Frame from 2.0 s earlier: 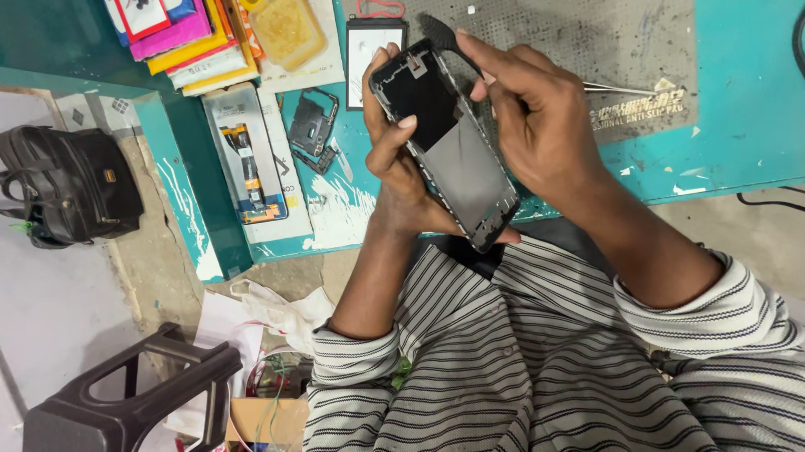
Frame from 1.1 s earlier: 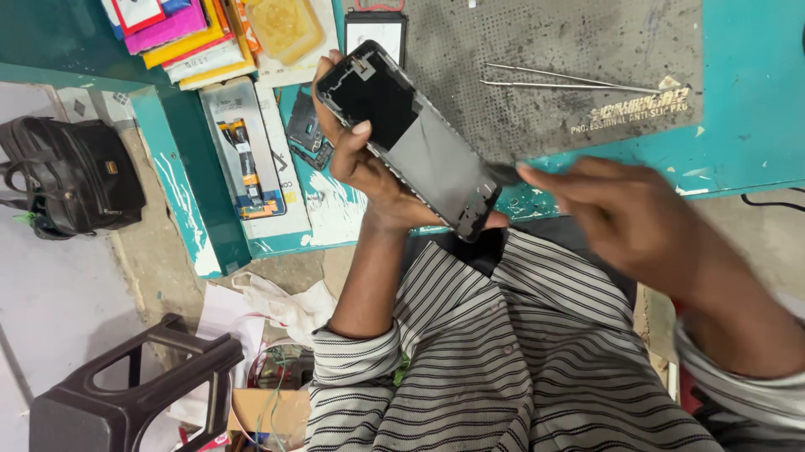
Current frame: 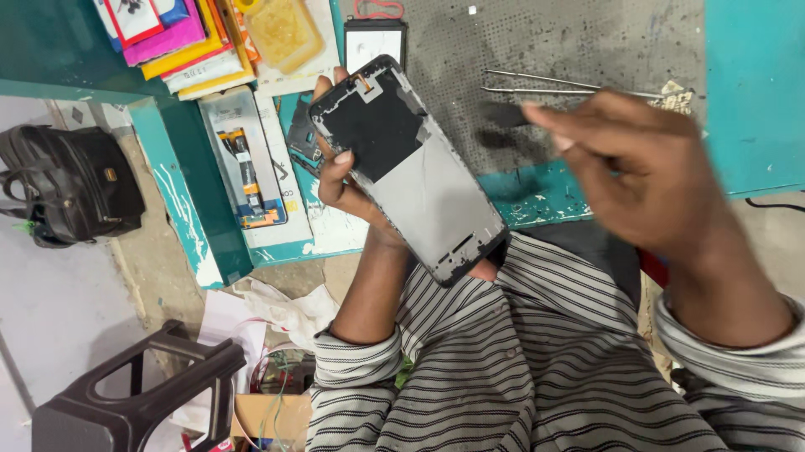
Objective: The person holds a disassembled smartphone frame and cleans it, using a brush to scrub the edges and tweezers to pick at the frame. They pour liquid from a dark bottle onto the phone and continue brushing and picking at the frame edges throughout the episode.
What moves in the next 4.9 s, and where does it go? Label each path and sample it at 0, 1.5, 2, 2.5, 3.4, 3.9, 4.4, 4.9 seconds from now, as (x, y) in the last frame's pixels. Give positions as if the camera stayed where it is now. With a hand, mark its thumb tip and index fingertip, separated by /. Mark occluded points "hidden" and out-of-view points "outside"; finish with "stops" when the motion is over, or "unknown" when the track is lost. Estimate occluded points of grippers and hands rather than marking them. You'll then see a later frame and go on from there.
disassembled smartphone frame: (409, 171) (430, 160) (427, 158) (430, 159) (363, 115) (359, 118) (374, 124) (374, 121)
green and black toothbrush: (572, 131) (524, 114) (525, 114) (524, 114) (522, 115) (515, 123) (492, 152) (464, 185)
left hand: (396, 155)/(362, 154) (494, 229)/(385, 142) (489, 220)/(381, 139) (482, 231)/(383, 138) (245, 174)/(324, 82) (244, 174)/(323, 89) (248, 180)/(366, 76) (264, 192)/(381, 67)
right hand: (565, 145)/(538, 113) (476, 115)/(478, 126) (475, 113)/(478, 122) (472, 118)/(475, 124) (474, 110)/(464, 113) (459, 120)/(465, 110) (437, 134)/(422, 113) (425, 158)/(404, 122)

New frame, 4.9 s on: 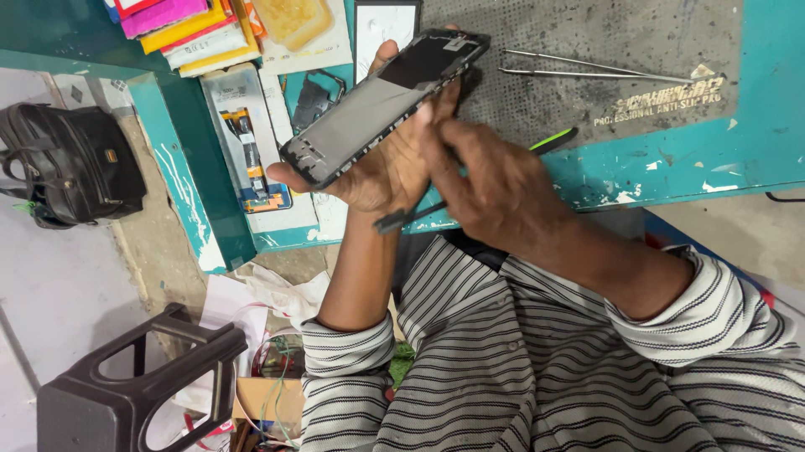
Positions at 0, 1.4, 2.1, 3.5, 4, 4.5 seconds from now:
disassembled smartphone frame: (385, 109) (440, 128) (411, 142) (418, 197) (443, 210) (437, 199)
green and black toothbrush: (478, 180) (633, 31) stops
dark bottle with white label: hidden outside outside (688, 150) (668, 186) (639, 233)
left hand: (269, 182)/(394, 52) (510, 264)/(341, 126) (475, 179)/(372, 91) (486, 236)/(384, 146) (495, 161)/(430, 234) (502, 149)/(405, 219)
right hand: (438, 150)/(418, 112) (519, 160)/(506, 119) outside (679, 164)/(671, 129) (641, 188)/(674, 180) (616, 244)/(613, 253)

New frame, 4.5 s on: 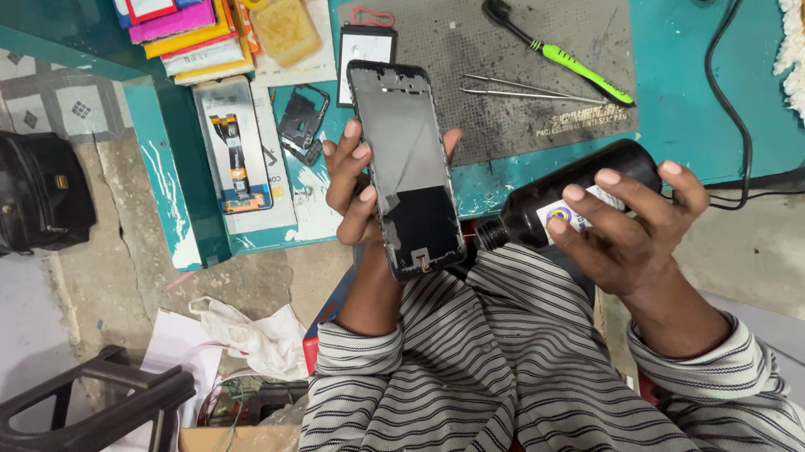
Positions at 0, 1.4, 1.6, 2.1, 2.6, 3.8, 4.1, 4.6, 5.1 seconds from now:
disassembled smartphone frame: (406, 169) (423, 175) (427, 176) (435, 179) (438, 182) (445, 186) (444, 185) (441, 190) (448, 189)
dark bottle with white label: (572, 198) (593, 160) (587, 162) (590, 151) (599, 137) (604, 119) (609, 114) (616, 107) (610, 120)
left hand: (459, 134)/(380, 178) (476, 143)/(403, 184) (482, 143)/(405, 188) (486, 147)/(408, 193) (487, 152)/(404, 198) (492, 196)/(405, 192) (511, 190)/(426, 161) (506, 186)/(426, 169) (508, 188)/(432, 160)
right hand: (557, 217)/(554, 219) (575, 183)/(571, 191) (564, 184)/(561, 188) (559, 177)/(560, 179) (571, 165)/(567, 166) (577, 149)/(572, 147) (579, 141)/(584, 141) (594, 129)/(595, 132) (581, 146)/(581, 146)

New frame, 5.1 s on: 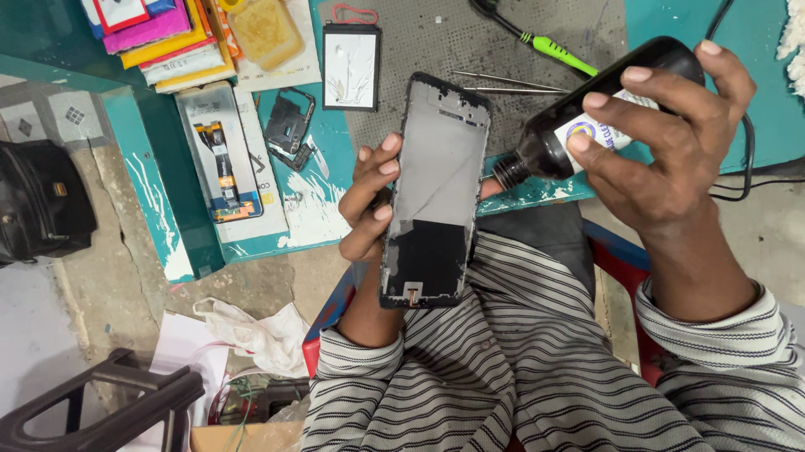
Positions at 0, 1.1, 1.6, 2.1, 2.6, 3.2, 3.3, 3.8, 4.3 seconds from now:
disassembled smartphone frame: (436, 191) (443, 194) (425, 160) (438, 135) (438, 95) (417, 86) stops
dark bottle with white label: (600, 114) (625, 62) (624, 29) outside outside hidden hidden hidden hidden
metal tweezers: (525, 87) (525, 87) (525, 87) (525, 87) (525, 87) (525, 87) (525, 87) (515, 67) (509, 79)
left hand: (500, 186)/(416, 164) (508, 185)/(405, 187) (476, 156)/(391, 166) (456, 134)/(432, 133) (472, 166)/(415, 73) (470, 175)/(413, 62) (467, 176)/(407, 62) (469, 183)/(415, 58) (468, 182)/(414, 59)
right hand: (572, 141)/(571, 143) (622, 78)/(605, 80) (641, 32)/outside unknown

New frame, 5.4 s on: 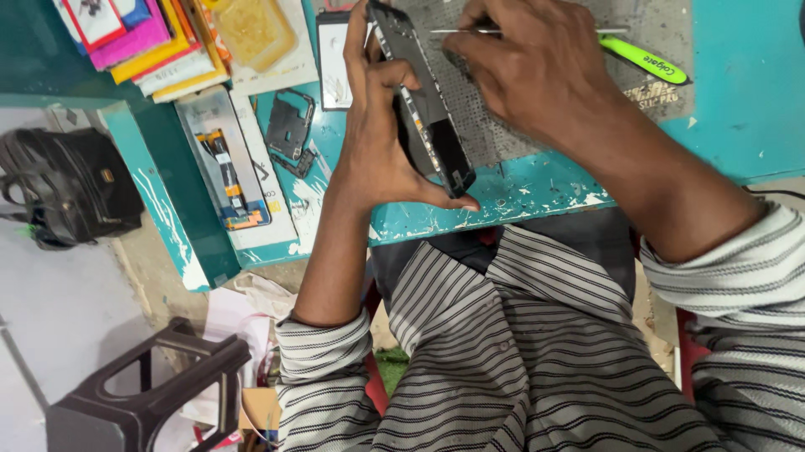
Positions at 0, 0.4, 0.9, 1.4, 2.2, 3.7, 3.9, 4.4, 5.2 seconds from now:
metal tweezers: (528, 31) (511, 21) (500, 16) (504, 19) (518, 47) (535, 105) (539, 113) (542, 125) (524, 70)
right hand: (482, 63)/(463, 51) (463, 42)/(446, 27) (461, 41)/(443, 21) (453, 44)/(445, 26) (468, 69)/(454, 58) (478, 122)/(471, 106) (481, 126)/(474, 111) (487, 137)/(476, 124) (466, 93)/(461, 77)

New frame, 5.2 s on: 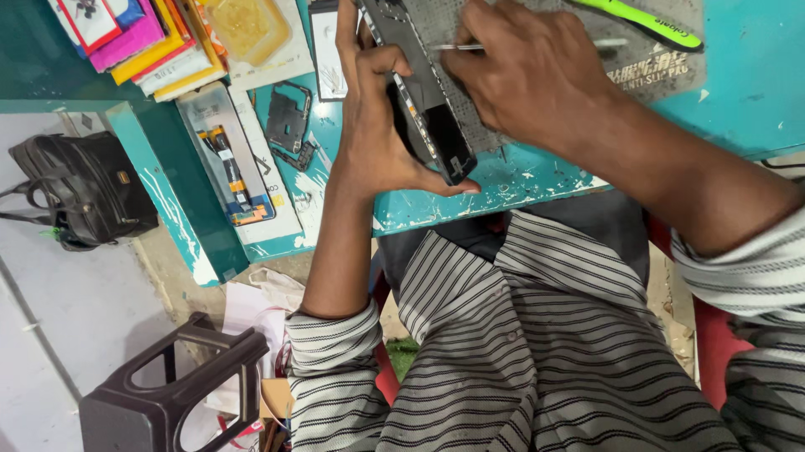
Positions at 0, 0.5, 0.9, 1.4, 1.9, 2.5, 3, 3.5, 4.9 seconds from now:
metal tweezers: (528, 45) (525, 12) outside (513, 2) (512, 9) (517, 42) (526, 65) (535, 93) outside
left hand: (479, 188)/(403, 62) (476, 186)/(401, 67) (475, 187)/(399, 62) (476, 186)/(402, 62) (475, 188)/(403, 60) (476, 188)/(401, 63) (477, 196)/(399, 52) (477, 197)/(368, 33) (476, 188)/(402, 57)
right hand: (464, 73)/(459, 56) (456, 34)/(452, 25) (454, 20)/(437, 4) (443, 25)/(435, 4) (441, 31)/(435, 10) (457, 63)/(453, 45) (465, 84)/(463, 64) (473, 104)/(469, 84) (448, 23)/(435, 6)

